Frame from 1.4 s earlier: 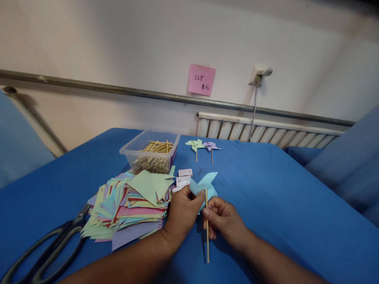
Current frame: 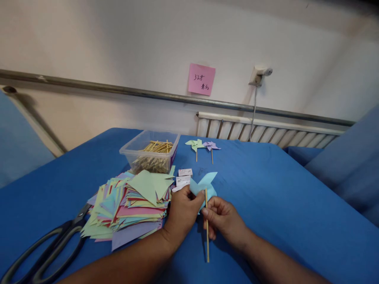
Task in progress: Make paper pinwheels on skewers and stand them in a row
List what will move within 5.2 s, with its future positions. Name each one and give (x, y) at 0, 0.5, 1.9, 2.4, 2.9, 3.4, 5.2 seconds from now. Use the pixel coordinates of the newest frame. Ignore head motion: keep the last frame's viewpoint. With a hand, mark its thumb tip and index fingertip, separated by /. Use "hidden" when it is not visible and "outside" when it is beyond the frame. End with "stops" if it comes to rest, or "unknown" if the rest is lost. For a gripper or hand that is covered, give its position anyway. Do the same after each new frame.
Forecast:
left hand: (205, 192)/(203, 199) (206, 192)/(203, 201) (211, 195)/(210, 195) (210, 193)/(208, 196) (210, 194)/(207, 196) (210, 193)/(207, 202) (203, 185)/(198, 180)

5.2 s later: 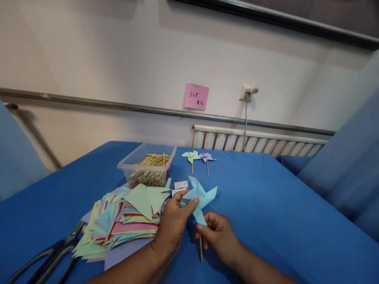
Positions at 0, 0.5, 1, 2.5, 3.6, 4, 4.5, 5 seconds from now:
light blue paper pinwheel on a skewer: (198, 200) (196, 199) (191, 193) (208, 177) (217, 157) stops
left hand: (199, 198)/(194, 193) (197, 197)/(192, 190) (191, 193)/(186, 186) (204, 208)/(202, 205) (209, 221)/(208, 216) (207, 222)/(208, 215) (208, 230)/(213, 225) (208, 231)/(209, 236)
right hand: (196, 224)/(200, 231) (192, 228)/(197, 233) (188, 237)/(197, 236) (207, 204)/(211, 212) (219, 165)/(222, 164) (218, 167)/(221, 168) (220, 172)/(222, 174) (198, 201)/(201, 200)

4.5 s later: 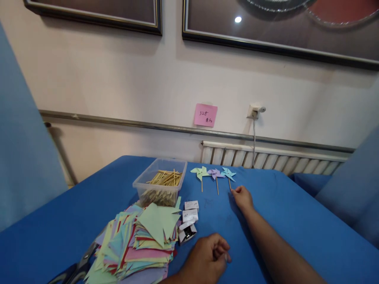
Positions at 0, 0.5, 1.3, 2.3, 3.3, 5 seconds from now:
light green slit paper square: (159, 220) (159, 220) hidden (207, 210) (213, 216) (208, 213)
left hand: (226, 261)/(230, 254) (227, 262)/(228, 268) unknown
right hand: (233, 190)/(235, 192) (213, 223)/(215, 222) (196, 256)/(196, 253) (240, 212)/(216, 215) (230, 215)/(226, 213) (215, 231)/(218, 237)

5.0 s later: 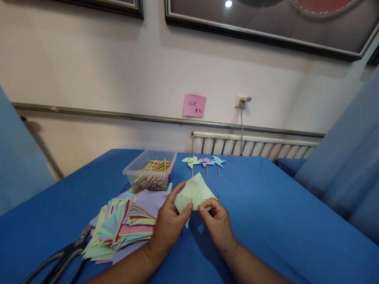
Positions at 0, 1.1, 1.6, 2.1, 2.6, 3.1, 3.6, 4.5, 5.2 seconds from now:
light green slit paper square: (195, 196) (193, 197) (193, 197) (196, 201) (201, 213) (199, 205) (193, 202) (187, 194) (192, 197)
right hand: (199, 207)/(202, 212) (198, 207)/(200, 213) (198, 207)/(199, 211) (207, 198)/(208, 191) (197, 212)/(195, 202) (202, 203)/(200, 195) (207, 200)/(201, 198) (202, 214)/(197, 199) (202, 205)/(203, 209)

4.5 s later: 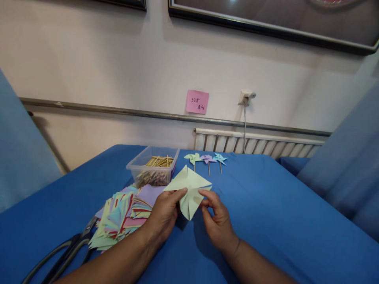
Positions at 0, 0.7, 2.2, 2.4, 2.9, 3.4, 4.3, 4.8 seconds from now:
light green slit paper square: (189, 189) (194, 192) (194, 195) (193, 194) (200, 213) (203, 201) (191, 190) (194, 193)
left hand: (190, 189)/(194, 188) (196, 195)/(198, 197) (195, 196)/(197, 198) (195, 197)/(197, 198) (201, 215)/(204, 216) (201, 203)/(203, 202) (192, 189)/(195, 191) (194, 194)/(198, 195)
right hand: (204, 209)/(199, 195) (204, 200)/(205, 204) (202, 203)/(204, 208) (205, 200)/(206, 199) (201, 215)/(197, 210) (204, 198)/(200, 197) (210, 196)/(206, 191) (198, 208)/(197, 209)

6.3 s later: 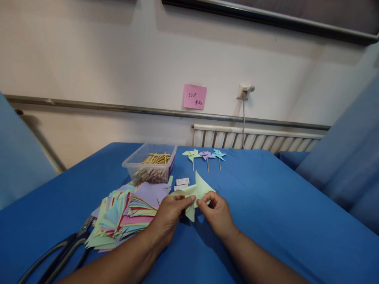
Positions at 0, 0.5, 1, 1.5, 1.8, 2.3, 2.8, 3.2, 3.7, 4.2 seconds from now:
light green slit paper square: (195, 195) (194, 195) (198, 213) (200, 197) (200, 197) (190, 190) (189, 190) (193, 193) stops
left hand: (196, 196)/(195, 203) (195, 197)/(195, 201) (197, 216)/(203, 214) (198, 200)/(200, 196) (200, 200)/(202, 201) (191, 191)/(194, 190) (190, 190)/(192, 189) (196, 196)/(197, 196) (195, 197)/(195, 200) (195, 197)/(194, 201)
right hand: (198, 200)/(203, 207) (198, 200)/(201, 203) (198, 209)/(201, 208) (202, 193)/(201, 194) (202, 194)/(200, 194) (210, 193)/(207, 190) (196, 208)/(193, 204) (199, 199)/(201, 204) (198, 201)/(202, 207) (197, 202)/(201, 207)

